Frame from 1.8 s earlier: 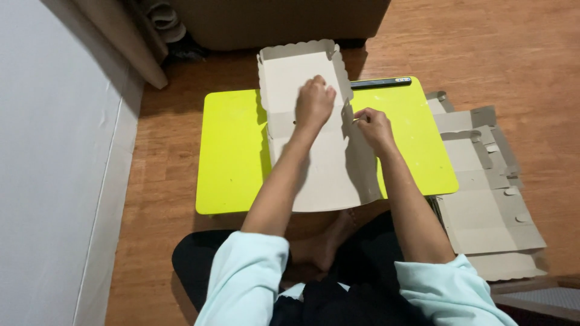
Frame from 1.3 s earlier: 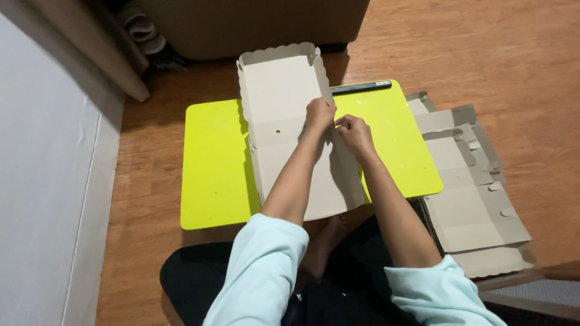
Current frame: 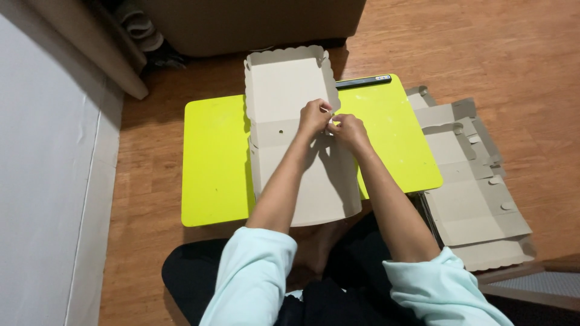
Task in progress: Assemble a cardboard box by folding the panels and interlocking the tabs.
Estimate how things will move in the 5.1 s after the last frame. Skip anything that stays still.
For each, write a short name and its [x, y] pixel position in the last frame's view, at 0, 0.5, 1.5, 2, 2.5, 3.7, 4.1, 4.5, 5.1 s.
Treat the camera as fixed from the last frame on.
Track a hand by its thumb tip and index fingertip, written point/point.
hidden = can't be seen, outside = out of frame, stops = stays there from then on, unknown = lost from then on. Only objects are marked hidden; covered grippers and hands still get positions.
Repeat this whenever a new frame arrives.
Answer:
cardboard box with scalloped lid: [300, 134] [296, 136] [294, 145] [295, 142] [291, 136] [300, 157] [289, 159] [285, 139] [286, 134]
left hand: [329, 114]/[331, 108] [248, 110]/[250, 125] [256, 144]/[252, 130] [262, 134]/[251, 121] [249, 136]/[244, 129] [291, 181]/[283, 186] [351, 109]/[334, 122] [347, 104]/[338, 112] [335, 121]/[335, 131]
right hand: [325, 124]/[333, 121] [321, 126]/[328, 122] [340, 133]/[335, 116] [341, 135]/[335, 119] [331, 135]/[332, 120] [338, 123]/[337, 110] [336, 131]/[331, 98] [335, 136]/[333, 99] [347, 140]/[352, 98]

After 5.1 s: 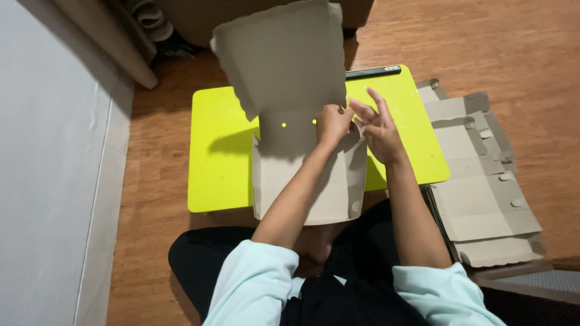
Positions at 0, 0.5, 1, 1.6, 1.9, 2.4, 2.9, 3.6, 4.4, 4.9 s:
left hand: [349, 113]/[349, 123] [346, 124]/[344, 129] [345, 141]/[340, 146] [342, 139]/[336, 143] [347, 135]/[337, 130] [340, 136]/[340, 133] [346, 136]/[344, 136] [348, 128]/[344, 131] [345, 135]/[345, 136] [349, 132]/[346, 133]
right hand: [361, 132]/[368, 89] [365, 145]/[364, 140] [356, 135]/[358, 133] [352, 132]/[357, 133] [349, 132]/[355, 131] [344, 135]/[353, 125] [346, 134]/[356, 124] stops

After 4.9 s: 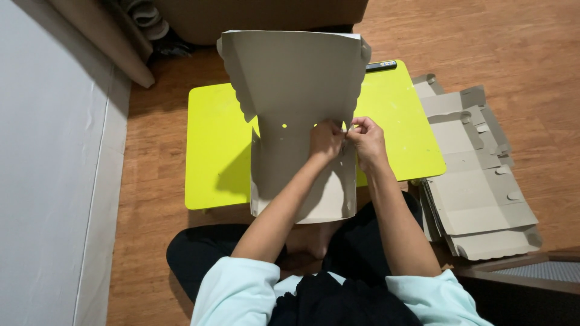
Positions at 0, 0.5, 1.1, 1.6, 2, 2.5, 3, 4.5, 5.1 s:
left hand: [344, 131]/[340, 132] [340, 129]/[338, 133] [343, 128]/[343, 131] [341, 129]/[343, 130] [342, 127]/[345, 129] [345, 128]/[350, 123] [353, 133]/[357, 117] [257, 136]/[259, 142] [257, 138]/[258, 143]
right hand: [343, 133]/[351, 123] [341, 131]/[347, 122] [342, 130]/[351, 123] [343, 132]/[351, 121] [343, 127]/[347, 120] [352, 128]/[354, 124] [348, 134]/[352, 119] [263, 130]/[268, 127] [262, 132]/[264, 131]

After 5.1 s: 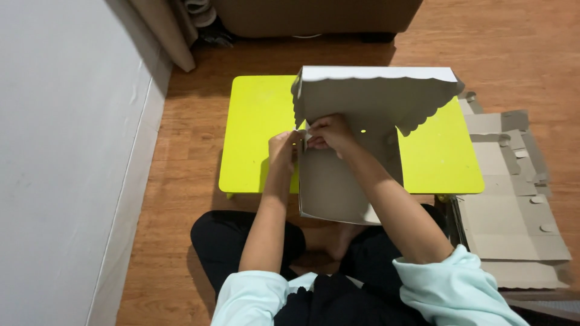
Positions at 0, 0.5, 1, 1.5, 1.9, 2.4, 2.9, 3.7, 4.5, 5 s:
cardboard box with scalloped lid: [352, 139] [354, 144] [354, 145] [355, 148] [355, 144] [357, 138] [355, 124] stops
left hand: [303, 136]/[302, 140] [303, 133]/[303, 141] [306, 134]/[303, 142] [307, 132]/[305, 141] [306, 133]/[303, 142] [306, 136]/[304, 142] [298, 136]/[305, 136] [314, 140]/[308, 139] [308, 139]/[304, 137] [305, 137]/[298, 132]

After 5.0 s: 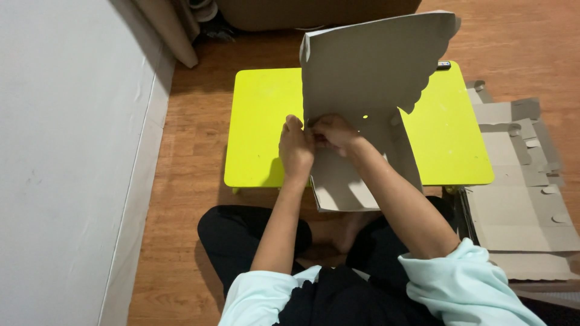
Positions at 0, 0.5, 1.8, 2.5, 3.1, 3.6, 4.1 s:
cardboard box with scalloped lid: [359, 117] [352, 126] [352, 136] [337, 134] [333, 130] stops
left hand: [306, 134]/[299, 128] [297, 132]/[299, 138] [389, 170]/[376, 138] [389, 151]/[385, 154] [391, 144]/[382, 147] [394, 131]/[388, 136] [393, 131]/[388, 127]
right hand: [308, 125]/[308, 127] [440, 91]/[438, 85] [415, 118]/[411, 112] [394, 146]/[402, 138] [404, 140]/[406, 137] [407, 127]/[405, 126] [402, 125]/[402, 122]

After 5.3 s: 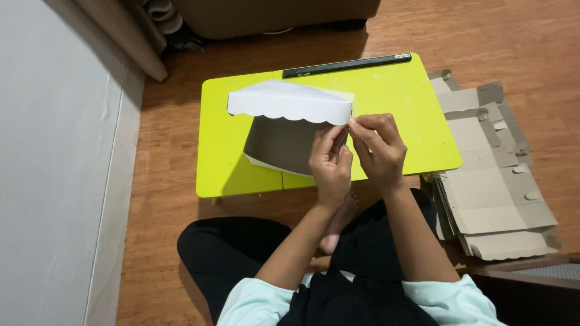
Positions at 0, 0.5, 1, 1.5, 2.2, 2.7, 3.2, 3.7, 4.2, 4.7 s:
cardboard box with scalloped lid: [293, 128] [305, 127] [312, 128] [320, 121] [328, 127] [327, 126] [326, 124] [319, 121] [315, 118] [314, 123]
left hand: [350, 149]/[345, 124] [311, 152]/[303, 127] [247, 124]/[246, 118] [269, 129]/[264, 119] [285, 127]/[282, 118] [273, 124]/[277, 121] [276, 125]/[277, 121] [275, 122]/[275, 117] [274, 121]/[273, 117] [269, 125]/[270, 114]
right hand: [350, 124]/[348, 125] [375, 114]/[375, 114] [380, 111]/[384, 110] [296, 153]/[296, 148] [297, 133]/[300, 132] [294, 132]/[297, 131] [289, 129]/[290, 125] [290, 124]/[291, 122] [287, 124]/[285, 118] [281, 124]/[281, 118]

